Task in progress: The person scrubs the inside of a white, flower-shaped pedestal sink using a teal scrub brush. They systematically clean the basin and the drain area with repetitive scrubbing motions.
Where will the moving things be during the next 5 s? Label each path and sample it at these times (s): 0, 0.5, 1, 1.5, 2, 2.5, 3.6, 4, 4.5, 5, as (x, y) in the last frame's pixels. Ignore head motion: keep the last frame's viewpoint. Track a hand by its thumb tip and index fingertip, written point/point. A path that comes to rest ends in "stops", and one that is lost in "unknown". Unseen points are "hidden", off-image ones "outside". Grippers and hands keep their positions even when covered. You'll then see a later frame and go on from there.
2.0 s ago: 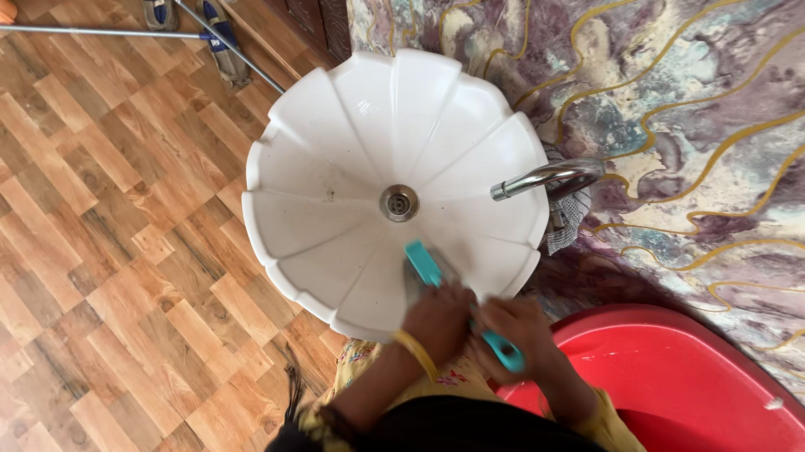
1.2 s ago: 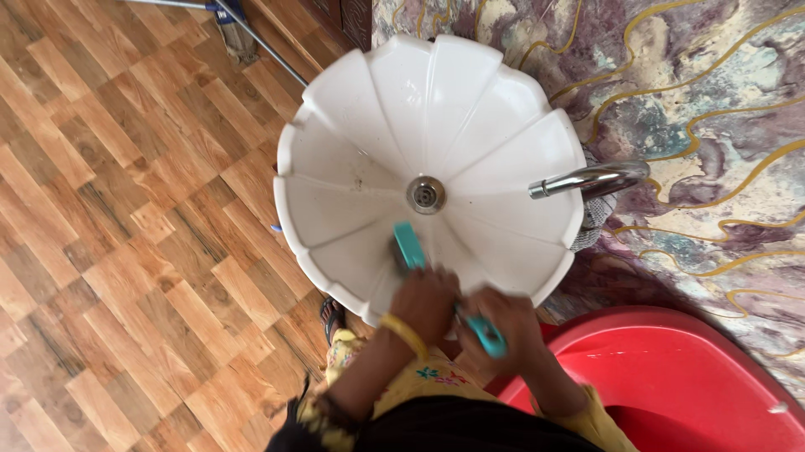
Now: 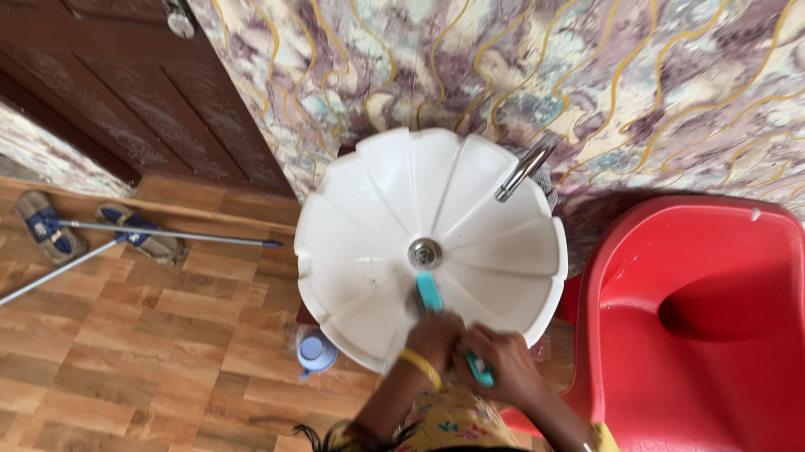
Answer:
teal scrub brush: (449, 326) (457, 345) (453, 343) (430, 331) (395, 298) (403, 322) (473, 302) (483, 297) (494, 300) (534, 304)
left hand: (461, 350)/(455, 342) (465, 369)/(460, 358) (458, 373)/(457, 352) (434, 356)/(435, 342) (408, 324)/(405, 318) (413, 348)/(414, 342) (480, 331)/(482, 323) (495, 323)/(493, 313) (511, 330)/(511, 319) (549, 342)/(538, 322)
right hand: (459, 358)/(468, 352) (473, 373)/(480, 364) (469, 367)/(481, 358) (436, 364)/(446, 359) (402, 336)/(407, 327) (396, 353)/(403, 350) (480, 342)/(486, 331) (505, 337)/(512, 322) (524, 332)/(532, 319) (562, 325)/(571, 317)

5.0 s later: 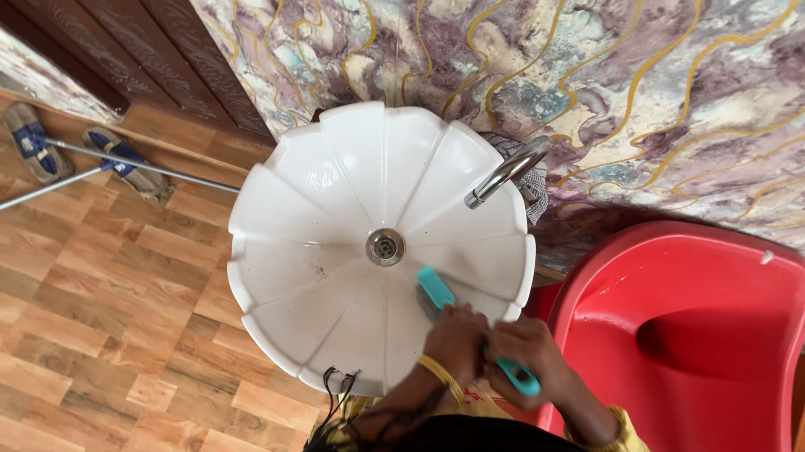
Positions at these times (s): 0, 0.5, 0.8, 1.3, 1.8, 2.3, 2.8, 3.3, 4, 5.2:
teal scrub brush: (473, 328) (489, 328) (439, 296) (435, 316) (403, 354) (345, 338) (334, 304) (330, 294) (276, 338) (253, 317)
left hand: (485, 367)/(481, 343) (507, 364)/(494, 321) (454, 320)/(449, 288) (450, 335)/(444, 322) (419, 377)/(414, 354) (360, 362)/(365, 347) (347, 319)/(349, 311) (341, 321)/(340, 316) (292, 348)/(299, 342) (261, 337)/(271, 333)
right hand: (489, 363)/(498, 358) (511, 362)/(507, 346) (465, 335)/(471, 326) (455, 352)/(462, 345) (415, 390)/(420, 381) (341, 375)/(347, 371) (326, 346)/(331, 345) (319, 344)/(325, 339) (252, 364)/(256, 367) (210, 346)/(208, 356)

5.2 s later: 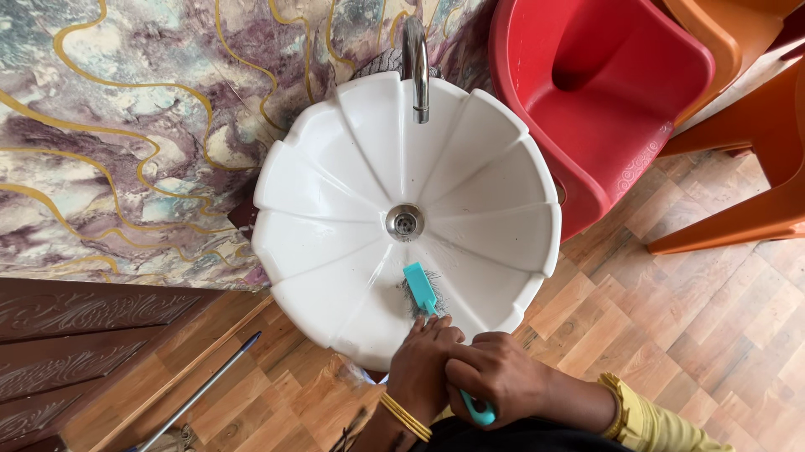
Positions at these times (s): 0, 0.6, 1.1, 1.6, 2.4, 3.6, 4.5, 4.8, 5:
teal scrub brush: (443, 339) (460, 258) (483, 226) (479, 223) (490, 204) (518, 146) (479, 126) (459, 142) (472, 123)
left hand: (459, 346)/(459, 337) (475, 275)/(473, 266) (510, 237)/(496, 232) (496, 228)/(487, 224) (512, 207)/(495, 201) (528, 147)/(507, 155) (490, 137)/(470, 139) (470, 146)/(454, 149) (480, 135)/(462, 137)
right hand: (460, 381)/(472, 383) (490, 292)/(494, 284) (535, 233)/(532, 225) (526, 235)/(526, 223) (537, 217)/(533, 206) (554, 127)/(554, 121) (517, 102)/(517, 95) (495, 118)/(493, 110) (507, 98)/(507, 89)

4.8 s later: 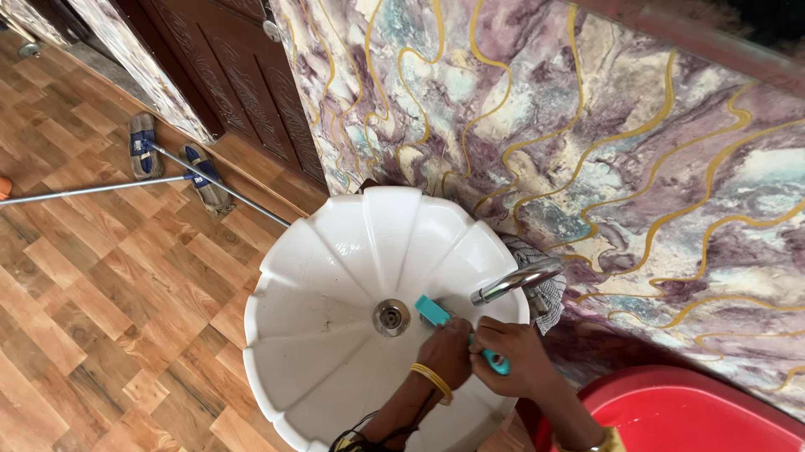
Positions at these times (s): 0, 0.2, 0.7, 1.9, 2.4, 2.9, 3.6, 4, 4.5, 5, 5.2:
teal scrub brush: (460, 334) (486, 345) (484, 351) (452, 341) (451, 345) (458, 369) (440, 369) (424, 387) (392, 365) (369, 349) (343, 409)
left hand: (475, 354)/(469, 339) (491, 364)/(484, 345) (491, 372)/(481, 349) (466, 364)/(457, 345) (462, 363)/(453, 350) (461, 385)/(457, 375) (456, 384)/(446, 370) (440, 407)/(433, 385) (403, 389)/(402, 369) (379, 381)/(380, 360) (349, 425)/(356, 403)
right hand: (477, 359)/(482, 354) (504, 369)/(511, 365) (504, 377)/(509, 369) (480, 372)/(484, 365) (475, 380)/(480, 374) (479, 405)/(487, 397) (460, 415)/(467, 407) (433, 437)/(440, 430) (386, 416)/(391, 414) (358, 395)/(364, 395) (328, 451)/outside

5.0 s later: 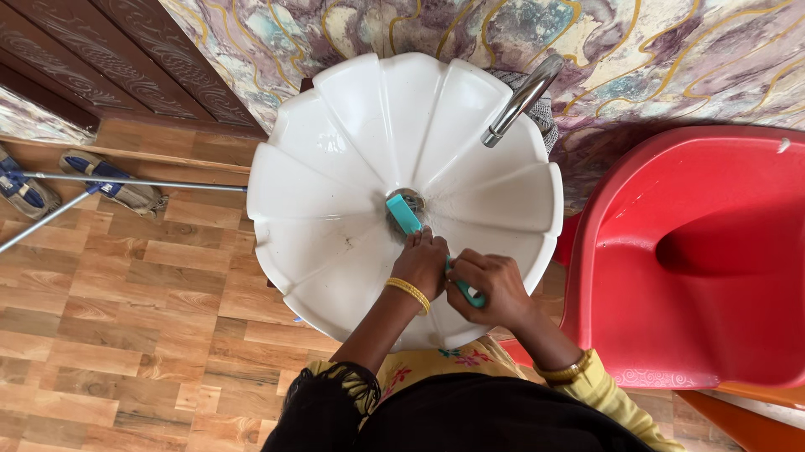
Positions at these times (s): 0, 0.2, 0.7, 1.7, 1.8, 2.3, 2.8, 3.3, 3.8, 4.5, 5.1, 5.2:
teal scrub brush: (431, 249) (438, 309) (418, 303) (399, 246) (409, 253) (425, 262) (440, 268) (439, 265) (409, 274) (403, 268) (433, 292) (410, 261)
left hand: (448, 273)/(439, 255) (443, 321)/(438, 301) (433, 322)/(423, 302) (426, 255)/(405, 242) (436, 264)/(419, 254) (446, 267)/(431, 262) (456, 269)/(439, 264) (456, 268)/(440, 263) (426, 270)/(407, 270) (421, 272)/(398, 265) (449, 298)/(439, 290) (429, 272)/(419, 258)
right hand: (452, 289)/(459, 286) (458, 345)/(467, 342) (435, 340)/(440, 334) (434, 274)/(433, 260) (448, 276)/(444, 262) (465, 283)/(463, 269) (475, 284)/(471, 271) (472, 275)/(467, 262) (452, 281)/(446, 269) (452, 277)/(448, 263) (465, 317)/(461, 303) (439, 298)/(435, 283)

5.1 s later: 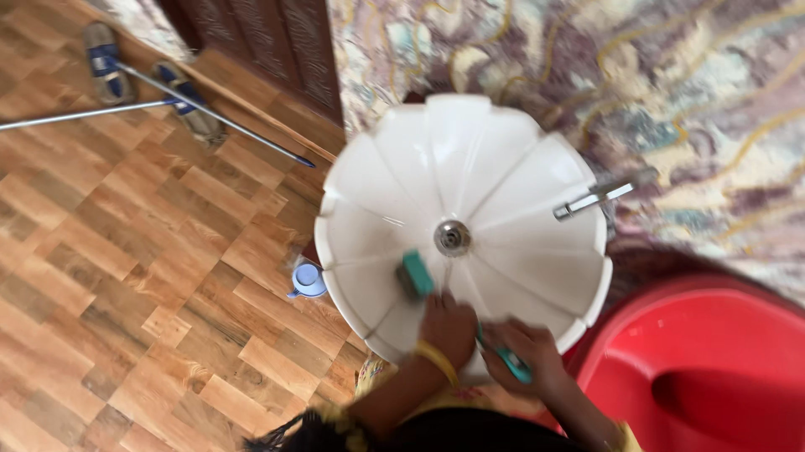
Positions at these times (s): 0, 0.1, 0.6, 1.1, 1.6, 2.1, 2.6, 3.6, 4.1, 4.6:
teal scrub brush: (458, 315) (449, 279) (465, 270) (468, 279) (491, 317) (493, 309) (497, 263) (531, 204) (516, 211) (491, 219)
left hand: (466, 328)/(459, 318) (458, 297)/(453, 281) (463, 291)/(472, 264) (461, 295)/(463, 282) (484, 336)/(487, 312) (491, 316)/(492, 292) (495, 284)/(499, 255) (525, 229)/(538, 199) (519, 241)/(522, 214) (492, 248)/(492, 227)
right hand: (485, 349)/(488, 335) (467, 322)/(470, 306) (471, 312)/(481, 310) (474, 330)/(485, 318) (516, 375)/(507, 341) (525, 361)/(514, 330) (521, 323)/(513, 297) (550, 282)/(546, 243) (530, 285)/(526, 255) (518, 295)/(509, 262)

